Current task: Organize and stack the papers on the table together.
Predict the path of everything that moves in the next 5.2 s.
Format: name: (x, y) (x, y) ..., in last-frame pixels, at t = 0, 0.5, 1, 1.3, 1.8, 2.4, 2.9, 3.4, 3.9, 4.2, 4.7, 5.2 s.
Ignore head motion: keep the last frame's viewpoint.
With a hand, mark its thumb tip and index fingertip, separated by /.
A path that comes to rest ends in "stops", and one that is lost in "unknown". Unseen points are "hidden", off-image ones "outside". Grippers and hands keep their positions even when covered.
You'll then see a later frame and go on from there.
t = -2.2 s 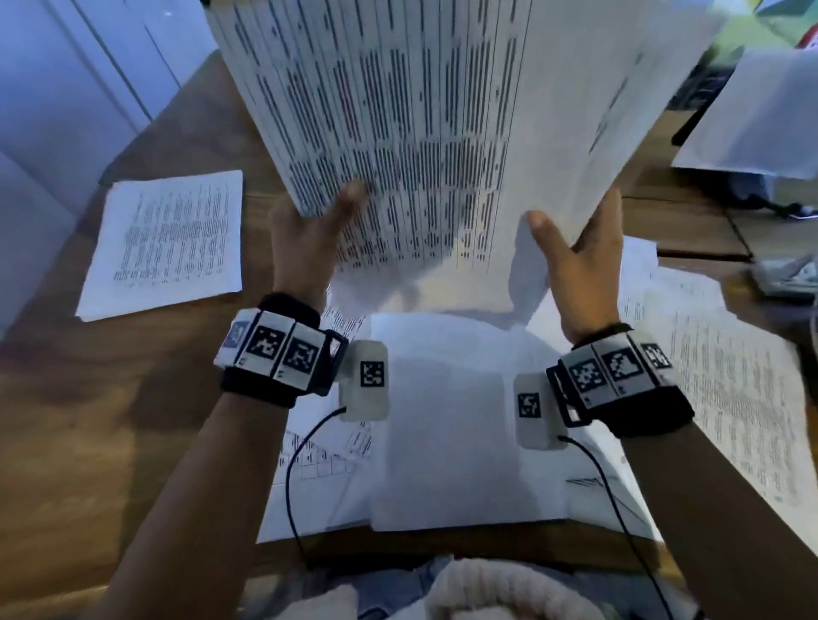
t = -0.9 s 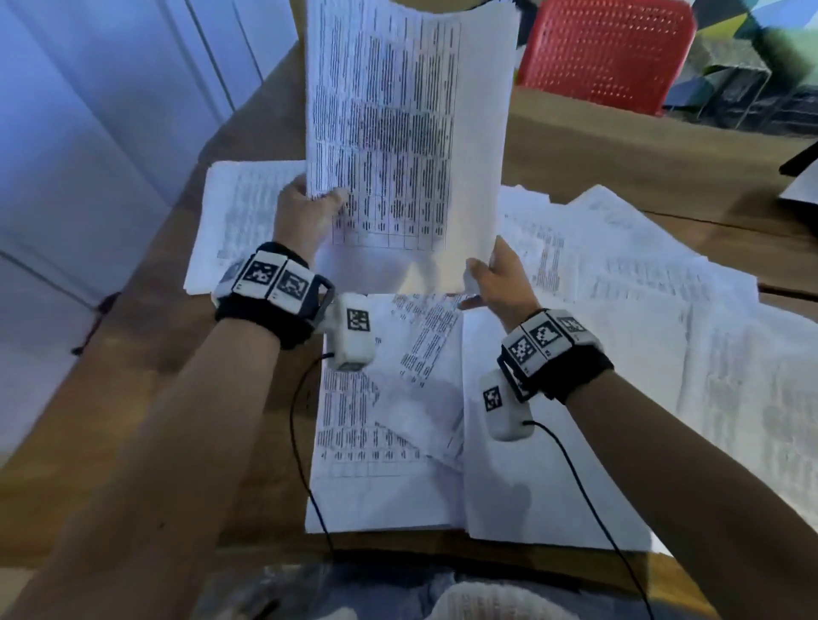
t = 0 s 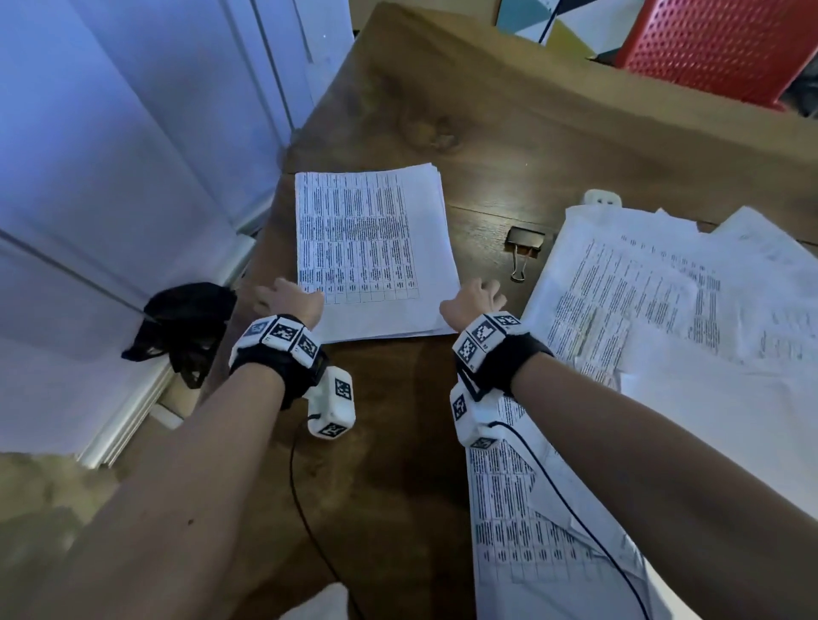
bunch of printed papers: (716, 447) (716, 447) (715, 490) (724, 496) outside (700, 422) (769, 374) outside (718, 311) (544, 218) (385, 248) (379, 260)
left hand: (310, 298)/(284, 284) (415, 260)/(408, 243) (581, 409)/(588, 432) (623, 460)/(586, 447) (572, 411)/(552, 392) (600, 424)/(565, 385) (603, 376)/(611, 384) outside/(743, 333) (616, 345)/(614, 333) (458, 242)/(447, 232) (308, 285)/(309, 278) (326, 308)/(284, 298)
right hand: (455, 307)/(468, 290) (532, 297)/(539, 273) (610, 493)/(647, 449) (699, 467)/(695, 469) outside (734, 455)/(739, 398) (815, 419)/(808, 383) outside (759, 391)/(746, 352) (608, 324)/(619, 340) (465, 297)/(446, 288) (463, 308)/(457, 302)

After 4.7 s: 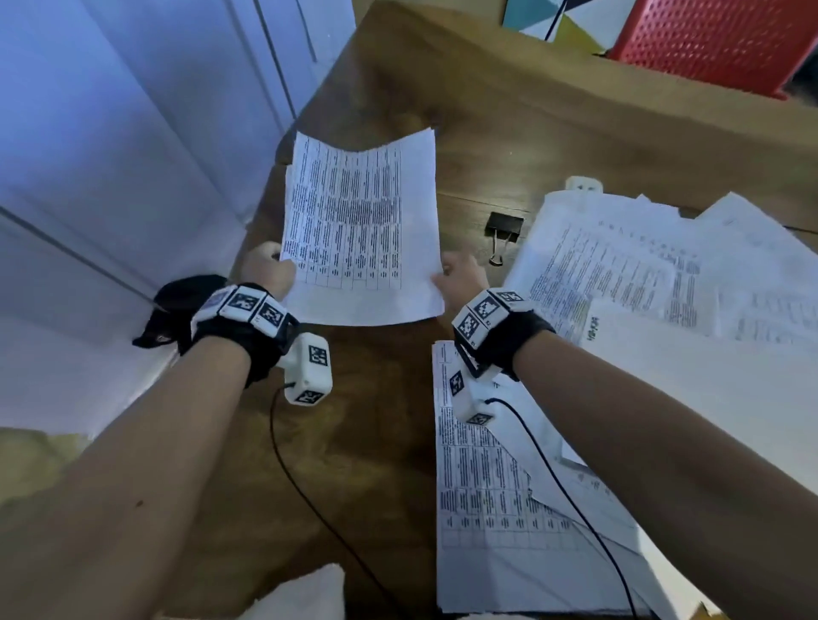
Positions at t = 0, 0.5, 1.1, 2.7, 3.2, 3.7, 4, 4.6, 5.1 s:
bunch of printed papers: (363, 230) (359, 243) stops
bunch of printed papers: (703, 384) (703, 384) (703, 384) (701, 324) (618, 379) (596, 336) (594, 335) (541, 301) (596, 373)
left hand: (290, 265)/(293, 260) (308, 288)/(270, 279) (507, 331)/(512, 350) unknown
right hand: (440, 278)/(423, 270) (439, 290)/(435, 284) (622, 337)/(612, 321) (803, 333)/(792, 321) (684, 383)/(693, 331) (647, 347)/(655, 316) (620, 362)/(658, 314) (662, 406)/(671, 398) (728, 355)/(696, 298)

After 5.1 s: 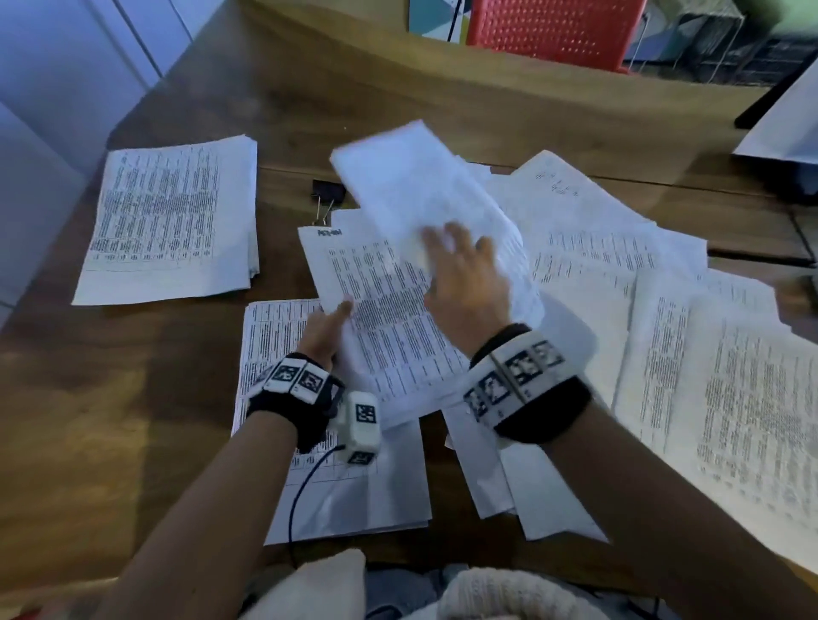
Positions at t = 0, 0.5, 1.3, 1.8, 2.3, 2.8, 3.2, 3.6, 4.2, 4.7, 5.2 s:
bunch of printed papers: (387, 313) (406, 287) (363, 346) (398, 350) (381, 334) (386, 331) (401, 364) (379, 361) (349, 370) (341, 401) (321, 365)
left hand: (360, 285)/(362, 310) (335, 299)/(326, 300) (313, 319)/(300, 325) (298, 296)/(294, 326) (283, 307)/(287, 323) (287, 273)/(284, 295) (324, 284)/(299, 314) (346, 349)/(301, 333) (300, 353)/(285, 333) (282, 367)/(232, 384) (263, 352)/(257, 352)
right hand: (453, 270)/(429, 224) (395, 380)/(422, 320) (447, 212)/(433, 205) (463, 298)/(470, 300) (455, 237)/(441, 253) (489, 214)/(476, 192) (478, 319)/(475, 312) (423, 345)/(436, 340) (400, 343)/(459, 327) (382, 374)/(415, 351) (377, 372)/(401, 374)

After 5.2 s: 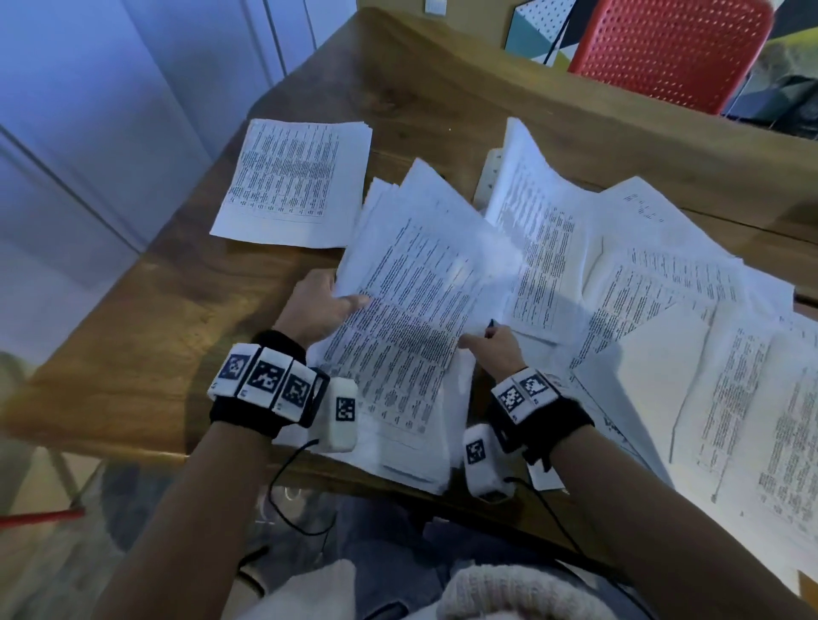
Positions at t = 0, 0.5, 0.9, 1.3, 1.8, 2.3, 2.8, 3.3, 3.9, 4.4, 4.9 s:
bunch of printed papers: (412, 320) (381, 188) (392, 200) (413, 188) (327, 132) (301, 180) (297, 187) stops
bunch of printed papers: (543, 243) (543, 243) (543, 243) (543, 243) (543, 243) (543, 243) (543, 243) (543, 243) (532, 277) (552, 296) (551, 300)
left hand: (372, 294)/(362, 296) (304, 209)/(304, 200) (326, 161)/(315, 137) (344, 226)/(340, 206) (250, 135)/(244, 126) (234, 191)/(239, 193) (269, 201)/(234, 182) (433, 254)/(426, 255) (489, 306)/(487, 300) (493, 319)/(478, 319) (493, 315)/(477, 312)
right hand: (453, 341)/(477, 345) (454, 222)/(451, 207) (457, 183)/(533, 125) (473, 225)/(487, 194) (377, 195)/(384, 190) (356, 217)/(365, 212) (364, 213)/(383, 209) (524, 294)/(546, 277) (573, 307)/(578, 306) (561, 336)/(570, 313) (597, 356)/(600, 343)

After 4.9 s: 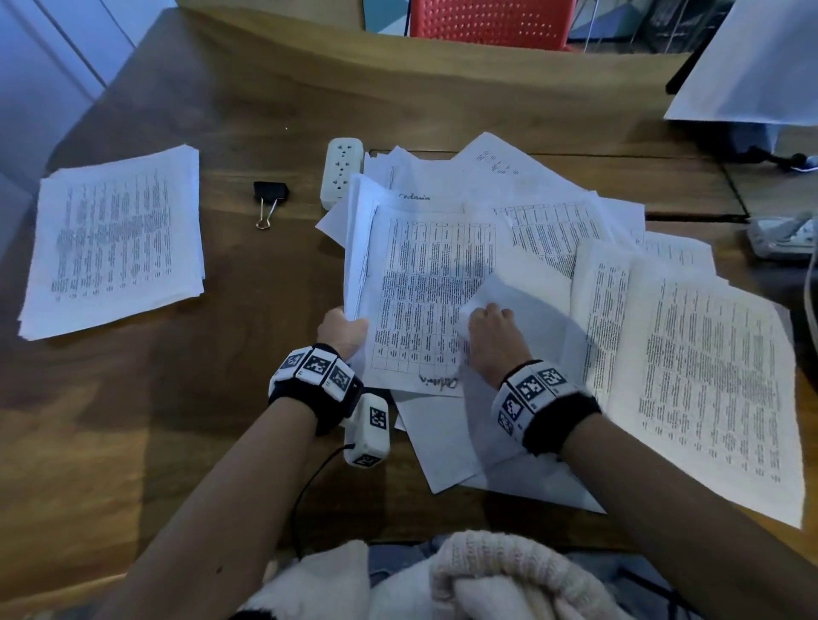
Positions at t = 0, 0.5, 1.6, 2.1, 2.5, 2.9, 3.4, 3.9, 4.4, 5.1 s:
bunch of printed papers: (419, 288) (428, 253) (411, 234) (419, 260) (355, 247) (403, 282) (446, 280) (461, 293) (415, 287) (431, 308)
sheet with printed table: hidden hidden hidden hidden hidden hidden hidden hidden (578, 337) (558, 333)
left hand: (364, 321)/(355, 320) (328, 294)/(320, 286) (355, 230)/(293, 187) (363, 279)/(361, 282) (294, 274)/(283, 270) (353, 281)/(372, 302) (394, 307)/(393, 291) (394, 316)/(404, 309) (401, 307)/(410, 311) (384, 319)/(382, 303)
right hand: (472, 334)/(475, 319) (494, 180)/(492, 171) (476, 212)/(478, 208) (456, 302)/(475, 287) (515, 313)/(523, 293) (408, 300)/(420, 327) (518, 327)/(587, 291) (568, 329)/(588, 311) (411, 329)/(421, 309) (575, 323)/(642, 342)

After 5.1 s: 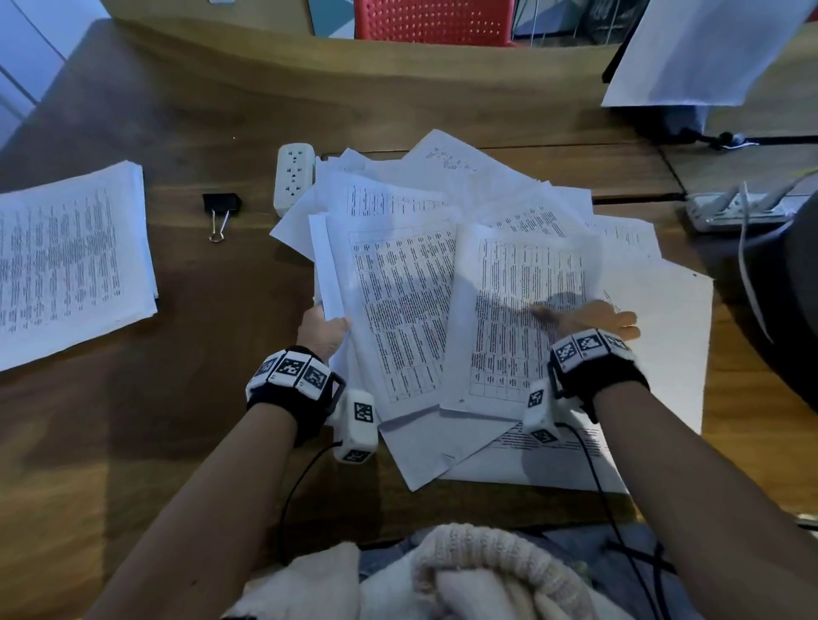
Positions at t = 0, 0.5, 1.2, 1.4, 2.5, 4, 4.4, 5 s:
bunch of printed papers: (396, 307) (278, 154) (386, 276) (353, 187) (301, 202) (66, 267) stops
sheet with printed table: (518, 320) (466, 301) hidden hidden hidden hidden hidden hidden
sheet with printed table: hidden (560, 267) (560, 267) (560, 267) (560, 267) (560, 267) (560, 267) (494, 262)
blank white sheet: hidden hidden hidden hidden (366, 208) (366, 208) (366, 208) (391, 201)
left hand: (348, 322)/(345, 307) (206, 212)/(199, 198) (324, 294)/(325, 303) (286, 240)/(295, 225) (223, 288)/(235, 301) (158, 277)/(145, 268) (333, 287)/(329, 302) (358, 269)/(358, 267)
right hand: (534, 308)/(598, 321) (527, 283)/(522, 284) (438, 272)/(438, 246) (428, 210)/(429, 189) (373, 265)/(362, 255) (270, 263)/(277, 239) (450, 307)/(475, 265) (460, 290)/(461, 288)

